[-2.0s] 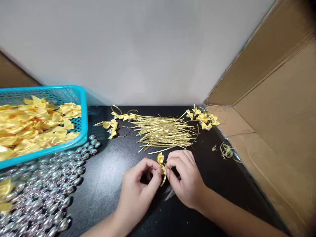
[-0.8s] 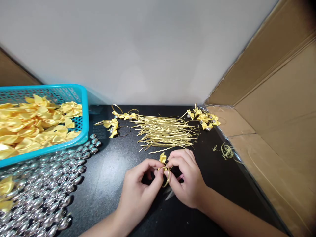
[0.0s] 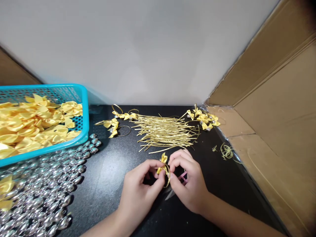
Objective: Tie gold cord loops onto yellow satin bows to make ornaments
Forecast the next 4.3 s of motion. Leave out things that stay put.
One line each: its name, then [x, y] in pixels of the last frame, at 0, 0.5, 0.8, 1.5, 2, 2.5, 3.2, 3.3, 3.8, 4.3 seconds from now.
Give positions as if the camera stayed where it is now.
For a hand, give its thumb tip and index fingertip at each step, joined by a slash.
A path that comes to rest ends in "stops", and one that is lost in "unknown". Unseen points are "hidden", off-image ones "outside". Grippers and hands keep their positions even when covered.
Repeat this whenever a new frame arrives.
left hand: [162, 172]/[165, 171] [161, 171]/[164, 168] [161, 172]/[164, 170] [161, 171]/[165, 173] [160, 169]/[164, 172] [164, 171]/[166, 177] [164, 171]/[170, 168] [164, 171]/[171, 167] [167, 172]/[169, 172] [165, 170]/[166, 168]
right hand: [171, 172]/[173, 178] [168, 168]/[167, 168] [170, 168]/[168, 173] [170, 169]/[169, 174] [169, 164]/[169, 168] [172, 163]/[170, 169] stops

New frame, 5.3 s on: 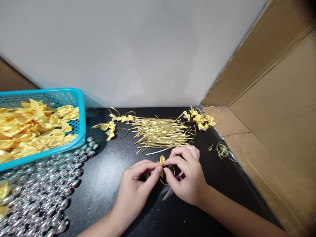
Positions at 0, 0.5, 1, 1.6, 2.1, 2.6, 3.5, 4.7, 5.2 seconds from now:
right hand: [167, 165]/[165, 166] [167, 165]/[163, 167] [167, 166]/[167, 173] [163, 167]/[161, 169] [162, 165]/[160, 167] [163, 165]/[159, 166] [166, 164]/[165, 168] [168, 163]/[165, 166] [167, 165]/[166, 169]

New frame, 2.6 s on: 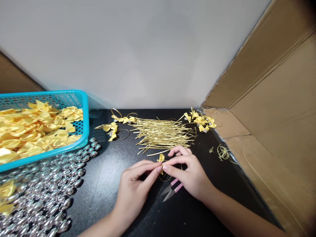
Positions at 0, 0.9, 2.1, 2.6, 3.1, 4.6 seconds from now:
left hand: [161, 169]/[166, 167] [161, 169]/[164, 171] [160, 168]/[162, 170] [161, 169]/[164, 168] [159, 171]/[162, 169] [160, 170]/[161, 174]
right hand: [164, 166]/[160, 167] [167, 166]/[166, 169] [169, 165]/[166, 167] [168, 166]/[167, 170] stops

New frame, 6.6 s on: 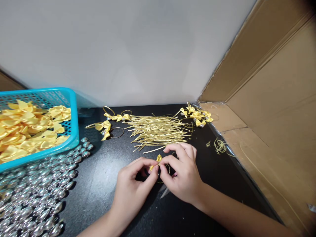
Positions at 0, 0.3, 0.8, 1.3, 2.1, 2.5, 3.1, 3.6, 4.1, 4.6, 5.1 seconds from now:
left hand: [157, 168]/[159, 170] [158, 168]/[159, 171] [157, 166]/[158, 172] [157, 166]/[158, 172] [158, 166]/[159, 172] [157, 166]/[158, 172] [156, 164]/[157, 170] [158, 162]/[157, 168] stops

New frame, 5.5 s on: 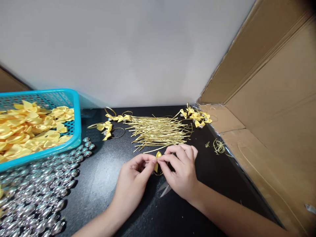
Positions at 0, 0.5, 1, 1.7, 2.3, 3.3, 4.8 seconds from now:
yellow satin bow with gold cord loop: [157, 160] [157, 160] [158, 160] [158, 160] [159, 160] [150, 136] [167, 74]
left hand: [157, 160]/[157, 165] [157, 160]/[157, 165] [157, 161]/[158, 165] [158, 161]/[158, 167] [158, 163]/[159, 167] [145, 142]/[149, 137] unknown
right hand: [161, 158]/[161, 161] [161, 158]/[161, 162] [161, 158]/[162, 162] [162, 161]/[164, 162] [163, 160]/[161, 163] [162, 149]/[162, 150] unknown

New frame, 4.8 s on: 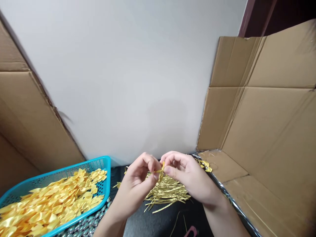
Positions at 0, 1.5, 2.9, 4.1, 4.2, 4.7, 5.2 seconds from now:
yellow satin bow with gold cord loop: [162, 170] [160, 173] [157, 174] [160, 169] [161, 170] [155, 197] outside
left hand: [158, 170]/[151, 177] [154, 172]/[151, 172] [157, 163]/[155, 170] [158, 166]/[159, 170] [159, 166]/[160, 169] [163, 200]/[160, 194] outside
right hand: [161, 168]/[166, 174] [157, 185]/[158, 167] [165, 173]/[163, 166] [167, 174]/[164, 180] [168, 172]/[166, 180] [161, 196]/[159, 203] outside

